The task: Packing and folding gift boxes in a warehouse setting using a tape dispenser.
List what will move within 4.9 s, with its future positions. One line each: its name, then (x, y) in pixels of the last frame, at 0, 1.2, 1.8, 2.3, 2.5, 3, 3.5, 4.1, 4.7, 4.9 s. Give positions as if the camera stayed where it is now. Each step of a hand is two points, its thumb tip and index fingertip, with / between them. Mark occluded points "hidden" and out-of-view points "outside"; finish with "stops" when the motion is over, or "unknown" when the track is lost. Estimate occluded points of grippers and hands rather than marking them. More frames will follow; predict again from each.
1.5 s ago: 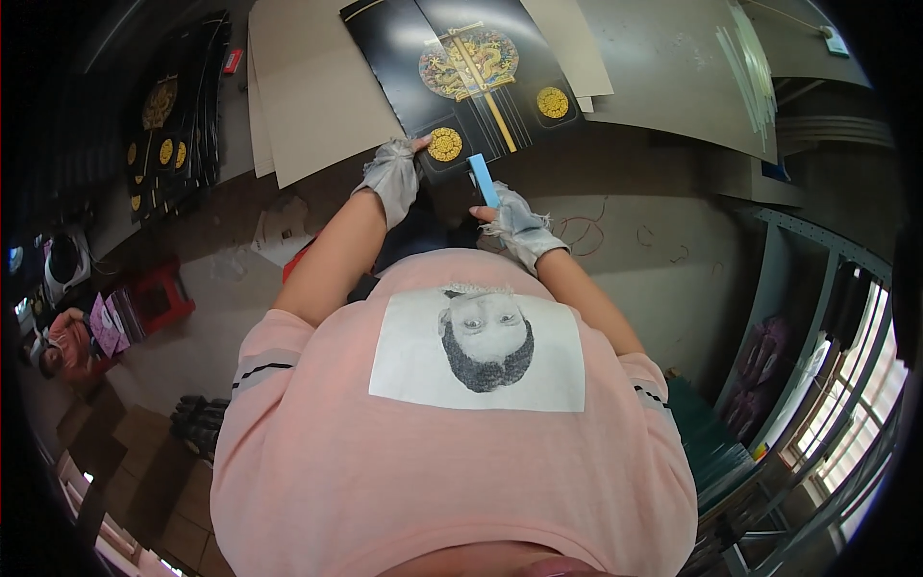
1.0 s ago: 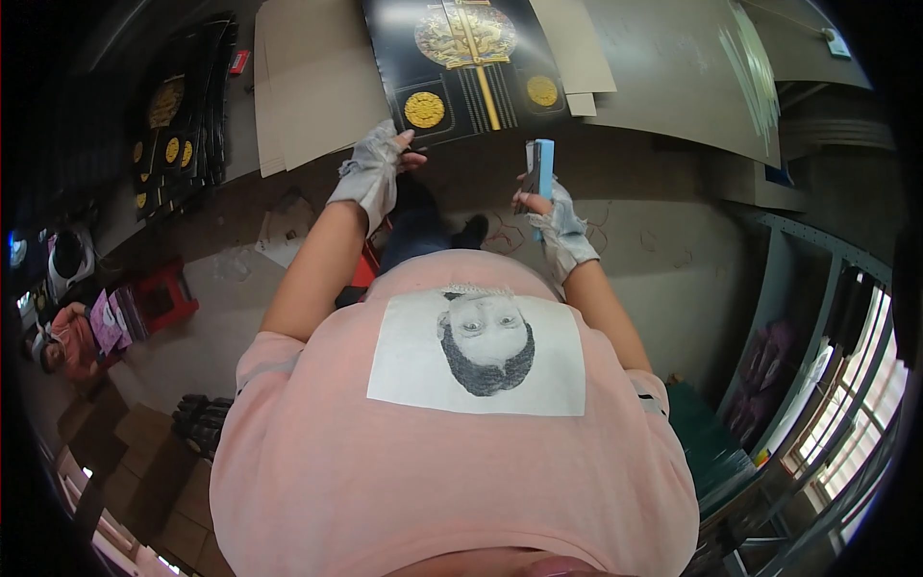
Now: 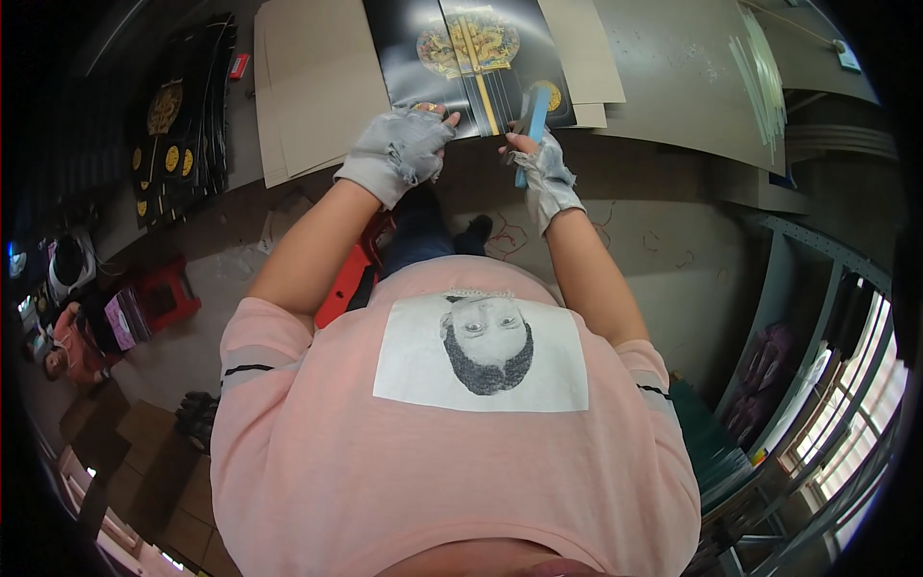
light blue stapler: (534, 121) (499, 124) (497, 128) (469, 170) (460, 169) (461, 171) (460, 175) (546, 175) (550, 149) (648, 142)
black and gold flat gift box: (467, 48) (461, 50) (463, 51) (466, 58) (465, 60) (466, 65) (469, 67) (463, 60) (465, 72) (493, 26)
left hand: (439, 150)/(450, 115) (404, 150)/(406, 150) (425, 143)/(429, 151) (428, 144)/(432, 151) (426, 149)/(421, 159) (434, 159)/(423, 170) (434, 159)/(421, 173) (377, 65)/(370, 66) outside outside/(365, 1)
right hand: (510, 133)/(511, 126) (477, 142)/(482, 131) (479, 153)/(485, 137) (454, 196)/(470, 190) (447, 192)/(461, 185) (449, 195)/(458, 185) (451, 198)/(464, 193) (516, 188)/(520, 178) (522, 156)/(530, 151) (609, 136)/(616, 131)

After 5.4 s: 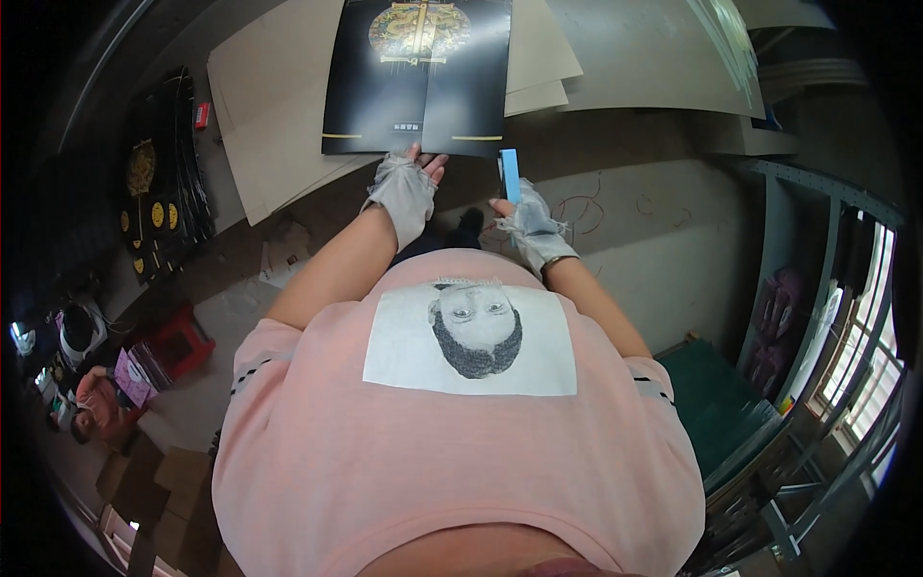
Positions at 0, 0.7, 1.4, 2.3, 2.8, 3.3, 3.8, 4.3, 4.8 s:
light blue stapler: (509, 176) (520, 159) (497, 172) (475, 188) (543, 193) (558, 162) (401, 124) (359, 129) (400, 141)
black and gold flat gift box: (420, 46) (441, 57) (467, 58) (473, 65) (500, 41) (553, 5) stops
black and gold flat gift box: hidden hidden hidden hidden hidden (133, 187) (131, 188) (149, 178) (156, 180)
left hand: (415, 142)/(420, 143) (456, 149)/(465, 151) (436, 173)/(434, 171) (435, 143)/(435, 151) (472, 129)/(456, 117) (416, 87)/(401, 69) (200, 205)/(172, 198) (210, 222)/(198, 194) (214, 213)/(198, 184)
right hand: (495, 199)/(507, 188) (504, 181)/(514, 172) (487, 198)/(493, 185) (467, 217)/(473, 207) (522, 212)/(519, 208) (545, 162)/(538, 168) (386, 139)/(395, 144) (351, 162)/(358, 148) (394, 178)/(397, 157)

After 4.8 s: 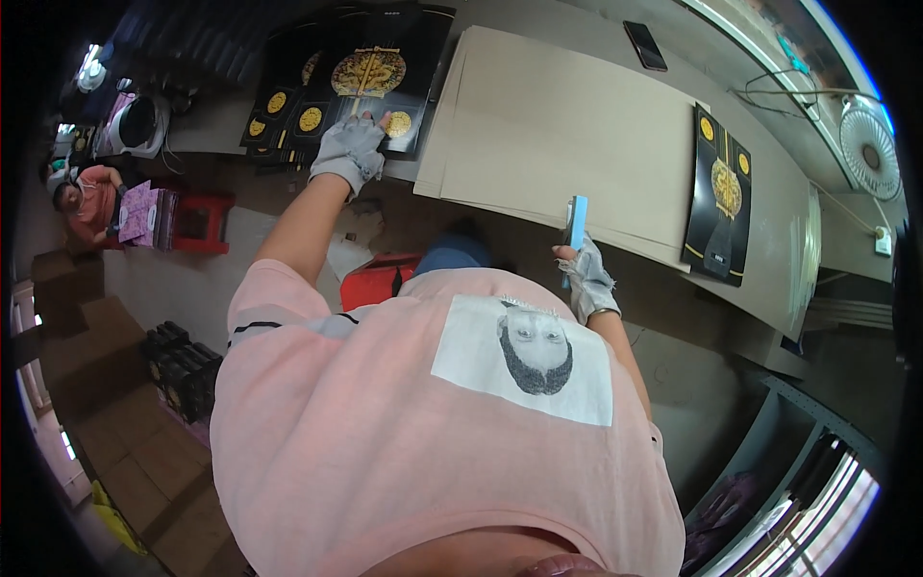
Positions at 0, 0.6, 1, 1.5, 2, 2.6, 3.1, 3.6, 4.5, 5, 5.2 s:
light blue stapler: (575, 226) (593, 240) (581, 255) (593, 261) (575, 246) (593, 238) (548, 230) (549, 223) (547, 221) (576, 256) (595, 271)
black and gold flat gift box: (369, 75) (500, 122) (523, 139) (537, 144) (538, 144) (564, 139) (568, 138) (575, 135) (577, 129) (575, 148) (582, 153)
left hand: (379, 151)/(386, 115) (533, 199)/(543, 182) (525, 227)/(547, 204) (548, 228)/(568, 212) (548, 230)/(568, 210) (499, 179)/(502, 177) (510, 185)/(512, 180) (526, 189)/(526, 182) (525, 190)/(523, 182) (508, 183)/(507, 185) (490, 73)/(485, 57)
right hand: (555, 251)/(561, 235) (571, 259)/(577, 249) (564, 278)/(576, 271) (572, 281)/(575, 266) (559, 269)/(567, 263) (574, 260)/(575, 248) (530, 254)/(533, 243) (531, 247)/(535, 236) (532, 247)/(535, 244) (559, 279)/(560, 264) (580, 286)/(574, 280)

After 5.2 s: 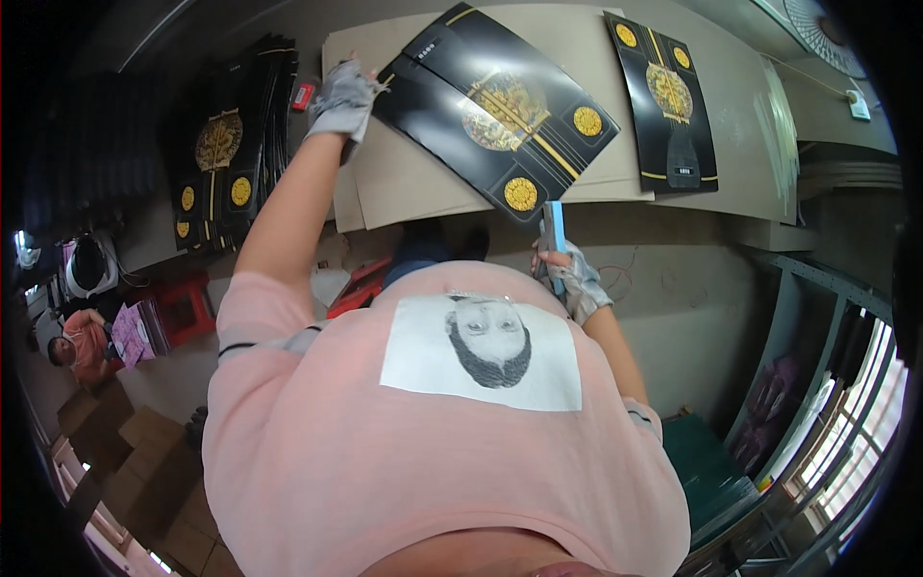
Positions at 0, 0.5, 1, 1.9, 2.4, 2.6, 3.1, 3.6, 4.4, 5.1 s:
light blue stapler: (554, 231) (594, 224) (530, 204) (572, 197) (506, 193) (504, 194) (504, 195) (566, 191) (505, 179) (516, 202)
black and gold flat gift box: (499, 111) (501, 108) (486, 77) (516, 79) (536, 85) (536, 85) (535, 86) (556, 57) stops
black and gold flat gift box: (218, 144) (218, 144) (218, 144) (218, 144) (218, 144) (218, 144) (218, 144) (218, 144) (247, 147) (387, 136)
left hand: (370, 70)/(358, 57) (396, 65)/(387, 74) (438, 153)/(441, 157) (398, 141)/(405, 147) (471, 168)/(464, 159) (474, 171)/(467, 162) (477, 168)/(468, 162) (520, 151)/(510, 122) (299, 194)/(297, 170) (445, 223)/(454, 184)
right hand: (542, 254)/(536, 246) (580, 234)/(574, 228) (518, 235)/(525, 222) (554, 222)/(557, 214) (490, 218)/(494, 214) (484, 218)/(488, 219) (492, 223)/(499, 223) (537, 205)/(538, 208) (488, 203)/(494, 198) (509, 237)/(515, 227)

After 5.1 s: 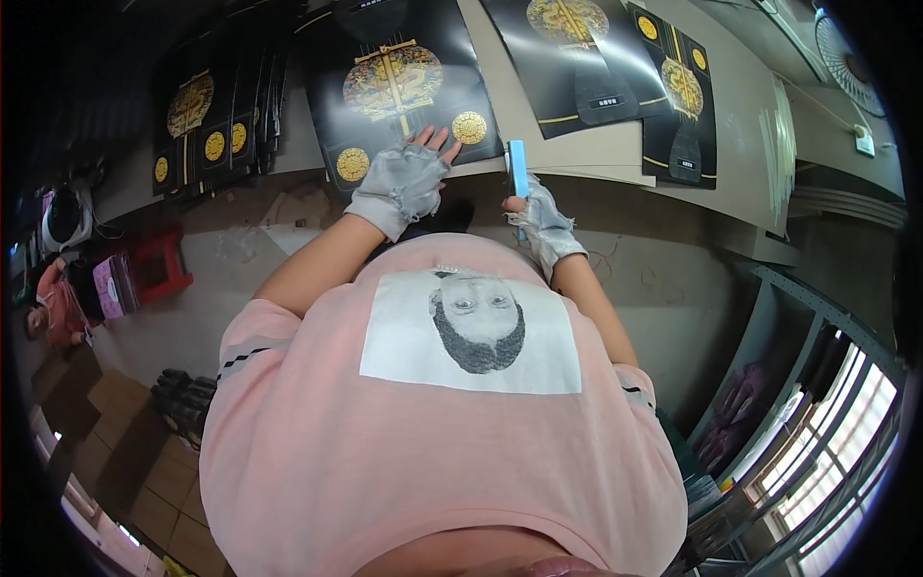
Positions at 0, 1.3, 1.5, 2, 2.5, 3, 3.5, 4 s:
light blue stapler: (516, 170) (498, 167) (498, 167) (475, 156) (456, 160) (453, 165) (475, 178) (540, 188)
black and gold flat gift box: (392, 84) (396, 86) (395, 85) (416, 57) (431, 58) (431, 61) (439, 65) (474, 77)
left hand: (441, 183)/(455, 143) (338, 171)/(313, 159) (349, 176)/(336, 166) (380, 149)/(381, 146) (404, 140)/(409, 130) (407, 143)/(410, 138) (396, 139)/(394, 138) (365, 23)/(335, 11)
right hand: (506, 205)/(511, 195) (490, 197)/(494, 187) (492, 196)/(495, 188) (465, 184)/(466, 177) (448, 195)/(450, 187) (448, 201)/(448, 189) (476, 211)/(477, 197) (526, 224)/(525, 214)

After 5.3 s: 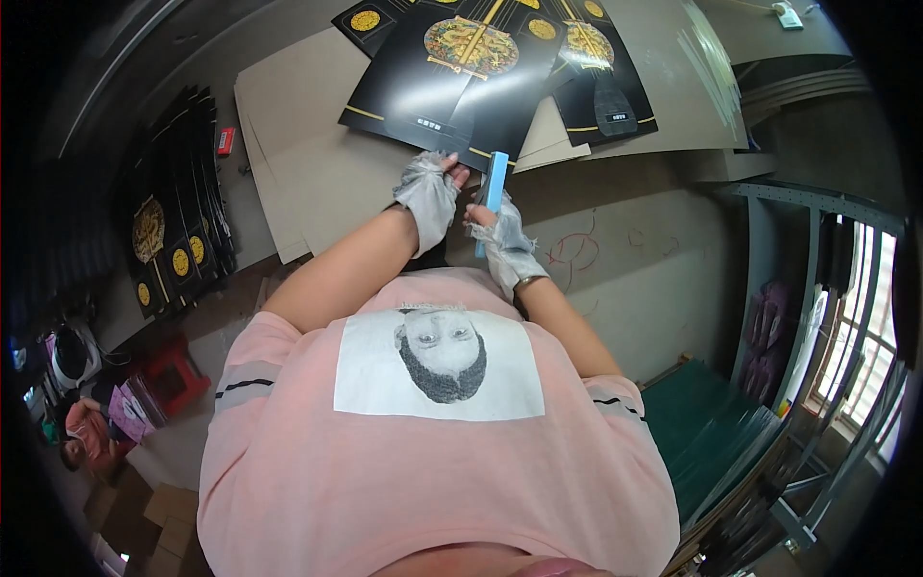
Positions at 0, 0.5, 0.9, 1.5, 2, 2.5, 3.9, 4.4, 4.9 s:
light blue stapler: (493, 188) (497, 186) (526, 188) (469, 177) (519, 149) (464, 167) (430, 171) (400, 188) (376, 208)
black and gold flat gift box: (461, 63) (462, 69) (466, 70) (504, 71) (524, 51) stops
black and gold flat gift box: hidden hidden hidden hidden (141, 243) (164, 239) (289, 149) (305, 132) (312, 123)
left hand: (455, 155)/(446, 153) (456, 161)/(451, 163) (373, 130)/(374, 136) (443, 157)/(433, 155) (323, 155)/(299, 133) (243, 272)/(217, 241) (330, 215)/(279, 194) (305, 214)/(308, 208) (326, 199)/(328, 192)
right hand: (470, 208)/(474, 204) (468, 202)/(471, 203) (508, 210)/(512, 207) (454, 205)/(458, 198) (518, 142)/(516, 149) (458, 189)/(452, 196) (434, 207)/(432, 190) (406, 223)/(405, 212) (388, 237)/(386, 227)

